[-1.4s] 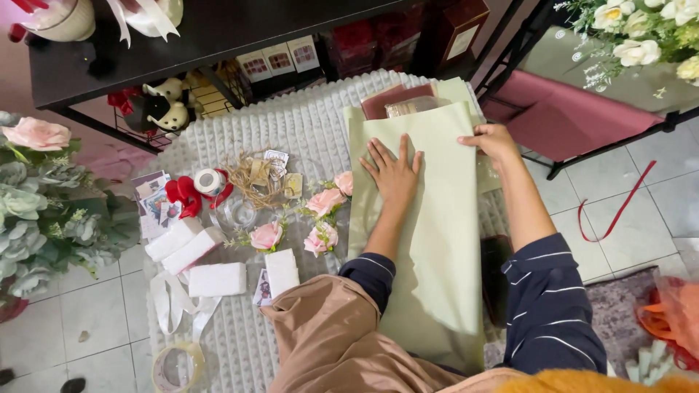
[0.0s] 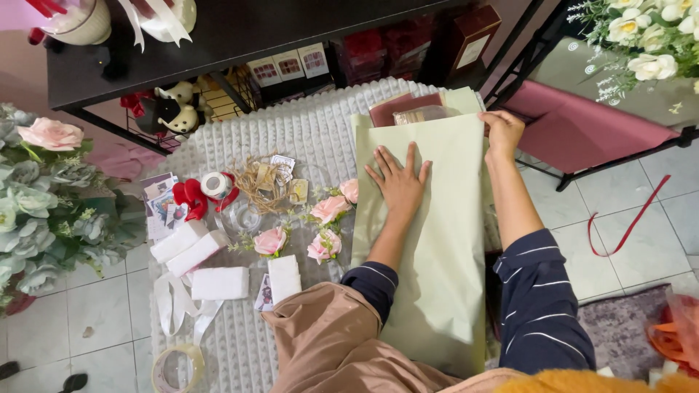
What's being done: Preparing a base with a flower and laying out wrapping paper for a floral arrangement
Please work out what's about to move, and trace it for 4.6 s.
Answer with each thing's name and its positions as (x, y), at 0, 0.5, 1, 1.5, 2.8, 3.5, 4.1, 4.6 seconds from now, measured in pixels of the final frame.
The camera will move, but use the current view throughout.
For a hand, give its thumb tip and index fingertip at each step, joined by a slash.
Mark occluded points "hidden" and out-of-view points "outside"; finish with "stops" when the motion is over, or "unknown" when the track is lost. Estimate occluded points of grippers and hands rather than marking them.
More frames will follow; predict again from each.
right hand: (479, 112)/(484, 110) (469, 153)/(478, 150) (475, 141)/(481, 139) (479, 126)/(483, 124) (475, 128)/(494, 125) (476, 181)/(481, 182) (467, 159)/(478, 153) (473, 130)/(477, 129)

